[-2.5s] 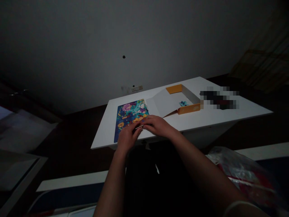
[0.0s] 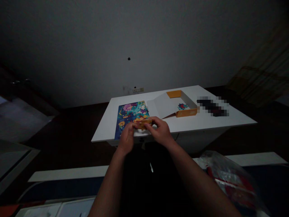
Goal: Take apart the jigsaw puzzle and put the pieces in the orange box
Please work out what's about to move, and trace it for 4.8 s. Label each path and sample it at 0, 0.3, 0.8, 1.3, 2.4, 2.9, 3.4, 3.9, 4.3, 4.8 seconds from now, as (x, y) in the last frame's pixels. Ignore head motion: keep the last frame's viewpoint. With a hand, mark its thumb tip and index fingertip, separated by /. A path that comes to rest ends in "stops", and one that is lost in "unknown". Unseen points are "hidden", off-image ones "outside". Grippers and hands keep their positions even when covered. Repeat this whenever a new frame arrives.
puzzle edge strip: (143, 122) (184, 98) (180, 103) (180, 103) hidden hidden hidden hidden hidden hidden
red-brown puzzle chunk: hidden (136, 125) (136, 125) (141, 124) (172, 104) (182, 104) (182, 104) (182, 104) hidden hidden
small orange-backed puzzle chunk: hidden hidden hidden hidden hidden hidden (144, 123) (167, 106) (178, 95) (181, 102)
left hand: (132, 126)/(139, 126) (126, 139)/(125, 128) (122, 135)/(123, 128) (132, 128)/(135, 122) (148, 135)/(145, 121) (148, 136)/(145, 125) (142, 125)/(143, 123) (145, 137)/(144, 124) (145, 136)/(144, 124) (141, 127)/(142, 123)
right hand: (146, 123)/(145, 120) (187, 98)/(187, 94) (145, 131)/(140, 127) (145, 126)/(142, 123) (172, 105)/(172, 110) (155, 108)/(154, 109) (145, 126)/(142, 124) (166, 105)/(169, 109) (176, 97)/(178, 99) (144, 124)/(142, 120)

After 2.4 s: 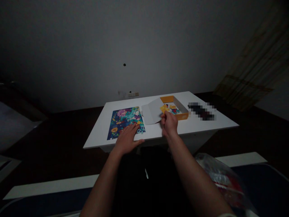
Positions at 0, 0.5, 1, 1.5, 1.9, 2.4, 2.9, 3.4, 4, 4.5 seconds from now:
red-brown puzzle chunk: (165, 109) (174, 108) (174, 108) (174, 108) hidden hidden hidden hidden hidden hidden
small orange-backed puzzle chunk: hidden hidden (138, 127) (160, 111) (170, 100) (173, 106) (173, 106) hidden hidden hidden
small orange-backed puzzle chunk: hidden hidden hidden hidden hidden (137, 126) (141, 120) hidden hidden hidden
left hand: (142, 140)/(140, 125) (143, 140)/(140, 129) (137, 130)/(138, 127) (140, 142)/(139, 128) (140, 141)/(139, 129) (135, 132)/(137, 127) (140, 135)/(138, 127) (143, 135)/(138, 127) (138, 140)/(139, 130) (134, 133)/(138, 129)
right hand: (165, 109)/(165, 114) (149, 113)/(148, 114) (140, 131)/(137, 128) (160, 110)/(162, 114) (169, 102)/(170, 104) (138, 128)/(137, 125) (143, 119)/(144, 119) (173, 103)/(171, 103) (139, 134)/(133, 130) (136, 133)/(135, 132)

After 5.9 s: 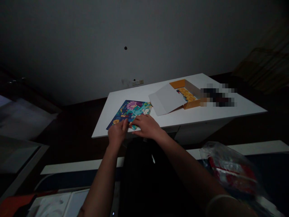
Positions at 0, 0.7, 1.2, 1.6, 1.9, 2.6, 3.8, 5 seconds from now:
bunch of orange-backed puzzle pieces: (133, 125) (133, 124) (138, 115) (139, 115) (138, 117) (140, 113) (136, 116) (148, 110)
left hand: (126, 121)/(126, 124) (126, 122)/(127, 120) (132, 133)/(130, 120) (127, 127)/(129, 120) (125, 121)/(127, 119) (127, 112)/(129, 117) (129, 106)/(134, 106) (141, 109)/(145, 113)
right hand: (133, 132)/(131, 126) (132, 125)/(133, 124) (140, 113)/(142, 118) (141, 111)/(143, 118) (138, 114)/(137, 117) (141, 111)/(140, 108) (136, 122)/(137, 115) (142, 111)/(146, 107)

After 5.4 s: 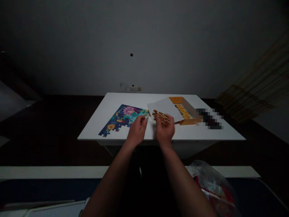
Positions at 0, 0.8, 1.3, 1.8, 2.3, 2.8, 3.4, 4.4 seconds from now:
bunch of orange-backed puzzle pieces: (161, 118) (182, 113) (186, 113) (186, 113) (186, 113) hidden hidden hidden
left hand: (146, 120)/(147, 120) (144, 134)/(142, 121) (144, 130)/(141, 120) (141, 132)/(143, 122) (142, 131)/(142, 124) (137, 135)/(137, 122) (109, 137)/(116, 130) (124, 138)/(125, 127)
right hand: (158, 116)/(163, 114) (176, 113)/(174, 111) (146, 128)/(139, 123) (148, 129)/(141, 122) (147, 130)/(140, 122) (143, 128)/(139, 125) stops

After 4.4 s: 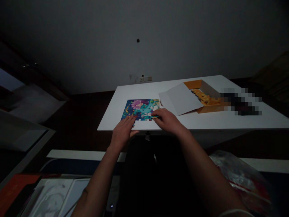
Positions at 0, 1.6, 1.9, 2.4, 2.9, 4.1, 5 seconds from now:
colorful jigsaw puzzle: (141, 110) (141, 110) (141, 110) (141, 110) (139, 113) (136, 114) (137, 117)
bunch of orange-backed puzzle pieces: (155, 116) hidden (154, 113) (154, 113) (154, 113) (172, 114) (210, 100)
left hand: (136, 129)/(136, 118) (131, 120)/(135, 118) (133, 112)/(133, 115) (134, 128)/(134, 118) (131, 130)/(134, 122) (165, 116)/(165, 108) (152, 128)/(154, 122)

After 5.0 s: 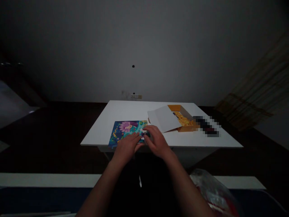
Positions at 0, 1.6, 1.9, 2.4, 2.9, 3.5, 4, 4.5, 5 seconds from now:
bunch of orange-backed puzzle pieces: hidden (141, 132) (141, 132) (142, 132) (137, 138) (135, 139) (137, 131) (139, 129) (142, 126)
right hand: (147, 134)/(142, 130) (143, 133)/(138, 129) (144, 134)/(138, 129) (143, 138)/(137, 129) (138, 145)/(135, 137) (139, 143)/(135, 140) (139, 131)/(138, 132) (143, 128)/(141, 130) (145, 125)/(144, 128)

